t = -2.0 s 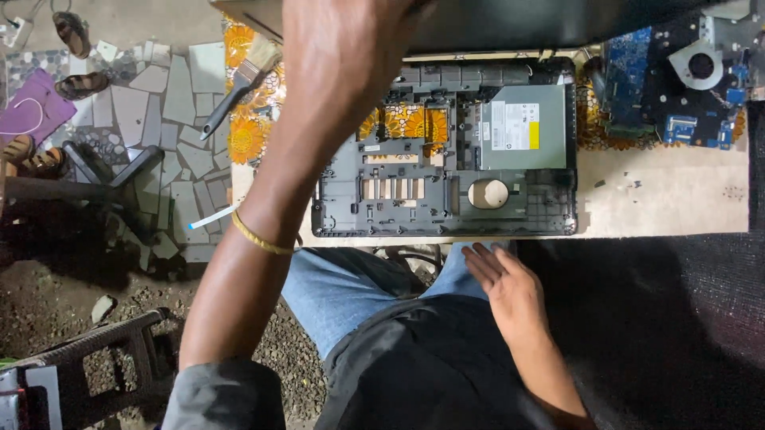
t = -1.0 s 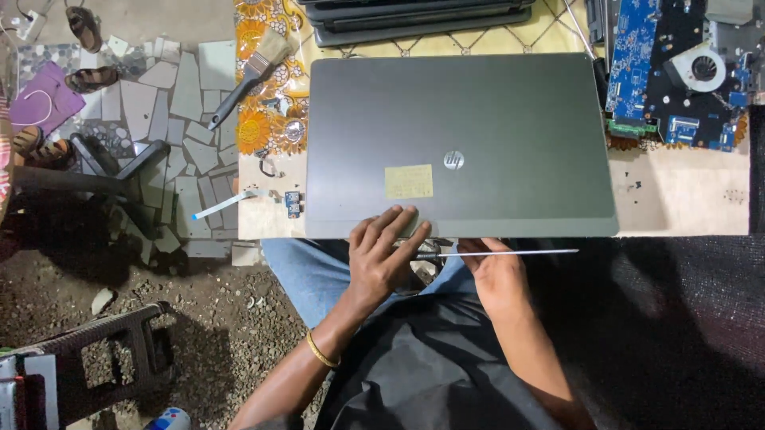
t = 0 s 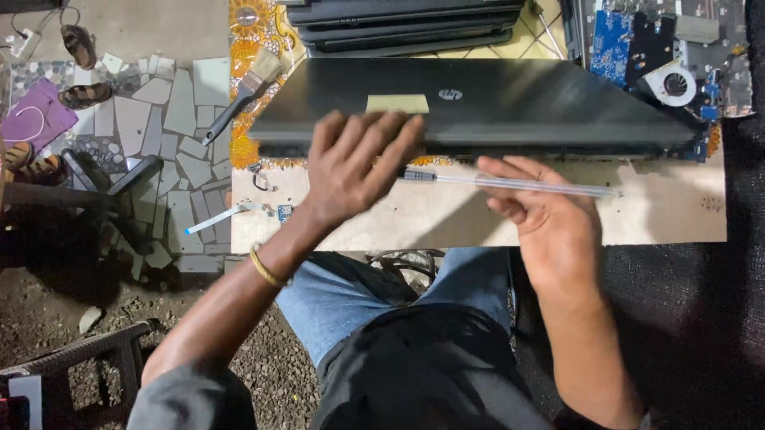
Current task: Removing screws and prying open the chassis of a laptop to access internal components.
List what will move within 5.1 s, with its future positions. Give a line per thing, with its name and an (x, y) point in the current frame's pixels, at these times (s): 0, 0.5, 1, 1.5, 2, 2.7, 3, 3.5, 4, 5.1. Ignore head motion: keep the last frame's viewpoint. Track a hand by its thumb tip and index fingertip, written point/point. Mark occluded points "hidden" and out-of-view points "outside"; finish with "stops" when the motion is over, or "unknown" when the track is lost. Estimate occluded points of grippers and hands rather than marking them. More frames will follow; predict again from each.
dark grey HP laptop: (472, 110) (473, 31) (460, 46) (439, 55) (422, 89) (415, 128) (413, 167) (418, 167) (418, 167) (428, 163)
long screwdriver with black and blue handle: (478, 182) outside (351, 8) (272, 20) (202, 30) (245, 58) (255, 89) (264, 87) (277, 88) (332, 146)
left hand: (414, 136)/(419, 121) outside unknown
right hand: (522, 197)/(508, 157) (636, 62)/(649, 50) (626, 36)/(651, 22) (631, 36)/(638, 44) outside (542, 59)/(543, 76) (534, 103)/(531, 124) (533, 105)/(536, 114) (531, 108)/(533, 120) (539, 111)/(548, 112)

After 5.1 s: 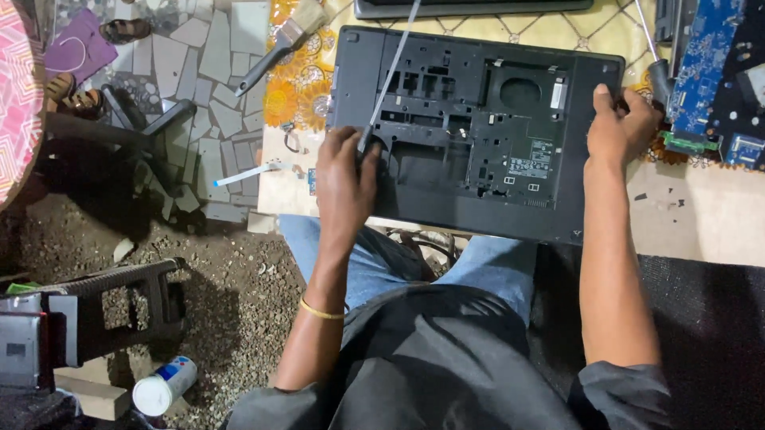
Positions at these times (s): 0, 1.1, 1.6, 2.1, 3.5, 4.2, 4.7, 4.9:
dark grey HP laptop: (471, 134) (473, 130) (470, 130) (469, 132) (481, 113) stops
long screwdriver with black and blue handle: (382, 96) (465, 166) (457, 154) (445, 159) hidden hidden hidden hidden
left hand: (377, 151)/(360, 136) (429, 197)/(425, 184) (413, 188)/(421, 162) (438, 164)/(445, 157) unknown
right hand: (603, 90)/(613, 92) (587, 126)/(625, 101) (580, 130)/(619, 103) (574, 121)/(617, 101) (545, 139)/(573, 102) (561, 125)/(580, 125) (570, 104)/(591, 110) (564, 109)/(583, 116)

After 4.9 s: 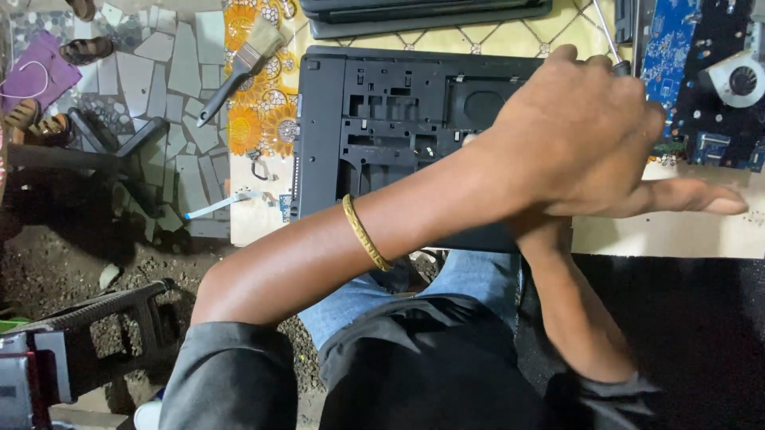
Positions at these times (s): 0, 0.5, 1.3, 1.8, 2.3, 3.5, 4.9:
long screwdriver with black and blue handle: hidden hidden hidden (577, 117) (577, 118) (588, 100) hidden
left hand: (717, 200)/(596, 166) (577, 149)/(579, 147) (569, 92)/(564, 88) (580, 110)/(565, 90) (575, 137)/(589, 107) (574, 126)/(580, 94) (527, 157)/(506, 173)
right hand: (538, 114)/(557, 123) (503, 158)/(516, 167) (533, 118)/(553, 134) (535, 128)/(552, 147) (560, 140)/(567, 115) (553, 127)/(556, 141) (572, 200)/(591, 180)

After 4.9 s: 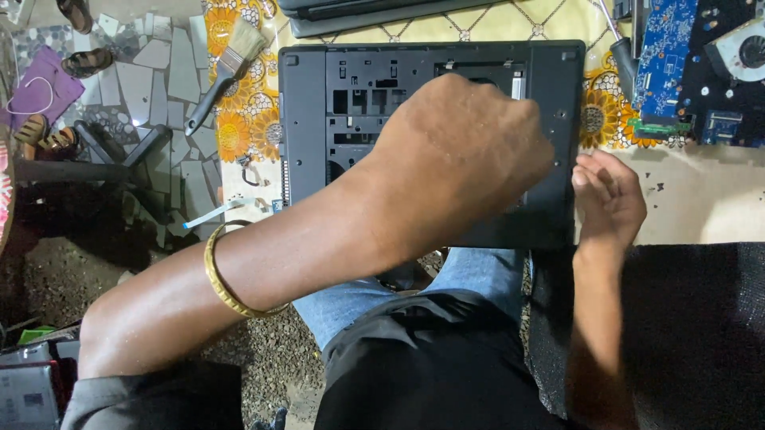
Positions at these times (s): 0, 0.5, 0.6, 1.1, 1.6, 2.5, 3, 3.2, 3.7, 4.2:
dark grey HP laptop: (430, 143) (430, 143) (430, 143) (432, 138) (434, 133) (434, 129) (434, 128) (433, 127) (435, 127) (421, 129)
left hand: (509, 142)/(488, 160) (484, 155)/(463, 182) (488, 173)/(464, 198) (465, 195)/(456, 217) (414, 165)/(403, 179) (440, 184)/(434, 209) (433, 216)/(436, 222) (470, 217)/(463, 227) (433, 208)/(419, 222) (433, 212)/(432, 209)
right hand: (576, 180)/(597, 156) (574, 139)/(586, 118) (584, 127)/(584, 114) (566, 138)/(573, 106) (562, 139)/(577, 102) (563, 137)/(577, 102) (560, 139)/(577, 103) (556, 141)/(574, 104) (551, 144)/(571, 105) (552, 137)/(566, 103)

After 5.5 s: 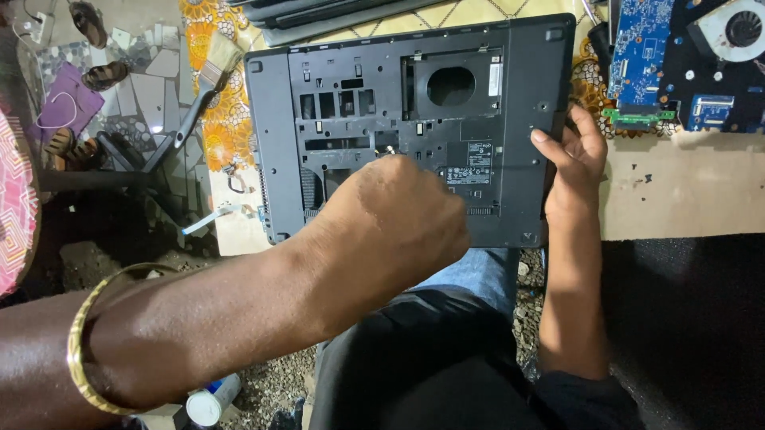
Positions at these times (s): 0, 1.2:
left hand: (401, 219)/(387, 250) (414, 219)/(399, 224)

